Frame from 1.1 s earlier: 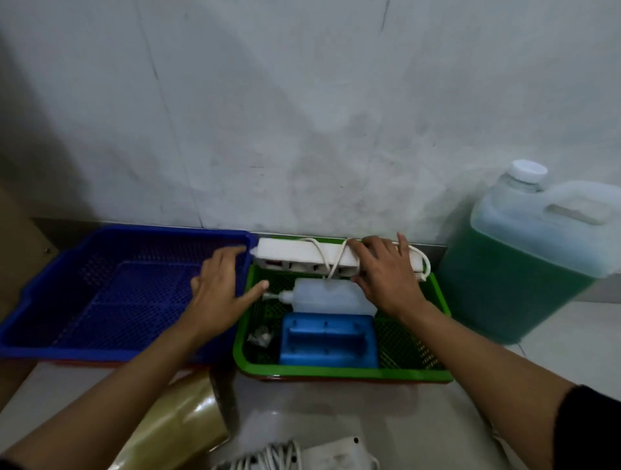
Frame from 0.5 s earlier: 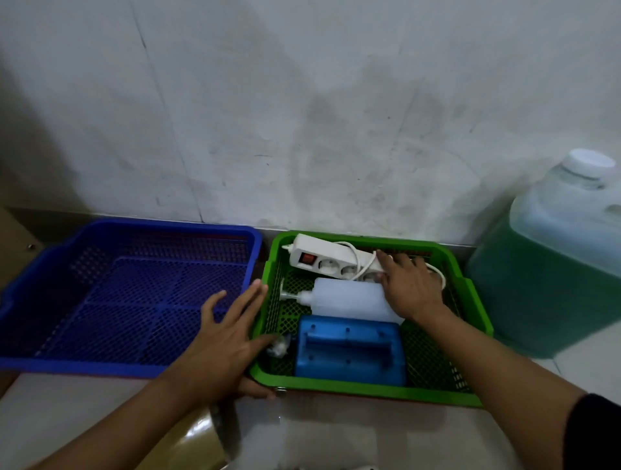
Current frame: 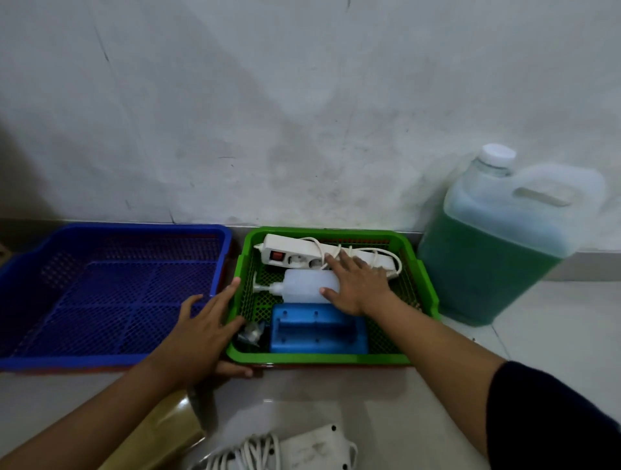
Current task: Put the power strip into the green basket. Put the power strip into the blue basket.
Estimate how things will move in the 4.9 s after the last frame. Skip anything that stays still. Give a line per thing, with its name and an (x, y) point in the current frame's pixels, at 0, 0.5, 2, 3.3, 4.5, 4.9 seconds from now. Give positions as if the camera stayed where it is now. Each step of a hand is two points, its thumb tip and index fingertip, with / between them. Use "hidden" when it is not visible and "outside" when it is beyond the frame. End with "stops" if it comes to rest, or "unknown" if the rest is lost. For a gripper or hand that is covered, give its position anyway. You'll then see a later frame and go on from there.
white power strip with red switch: (328, 257) (318, 258) (309, 257) stops
white power strip with few cord loops: hidden hidden (406, 353) (128, 328) (128, 313) (127, 319)
white power strip with thickly coiled cord: (272, 454) (272, 454) (272, 454) outside (121, 250) (140, 278)
left hand: (255, 367)/(233, 336) (237, 364)/(212, 331) (395, 321)/(384, 322) (171, 320)/(161, 289) (96, 323)/(96, 284) (73, 305)/(91, 286)
right hand: (320, 286)/(326, 252) (306, 291)/(314, 253) (374, 353)/(420, 285) outside/(191, 453) (103, 281)/(112, 232) (105, 291)/(127, 260)

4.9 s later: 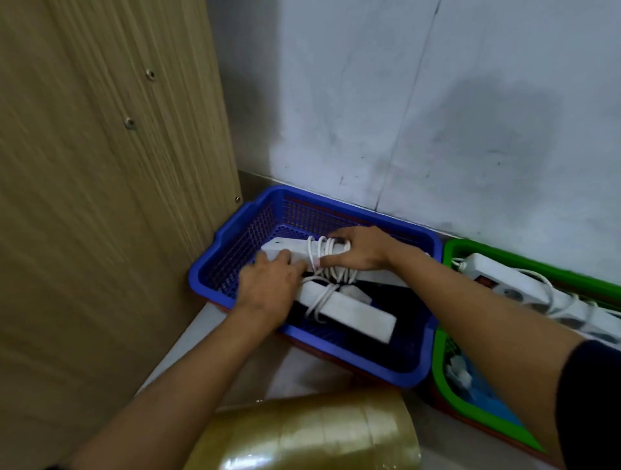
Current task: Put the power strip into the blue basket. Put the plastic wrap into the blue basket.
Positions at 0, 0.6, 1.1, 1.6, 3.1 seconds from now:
white power strip with few cord loops: (328, 301) (294, 310) stops
white power strip with thickly coiled cord: (335, 259) (315, 270) (321, 280) stops
yellowish plastic wrap roll: (306, 436) (306, 436) (306, 436) outside (345, 230)
left hand: (291, 271)/(303, 255) (293, 290)/(279, 271) (275, 361)/(267, 338) outside/(260, 406) (339, 296)/(329, 263)
right hand: (315, 265)/(326, 236) (309, 283)/(317, 255) outside/(310, 407) outside/(282, 400) (354, 258)/(351, 198)

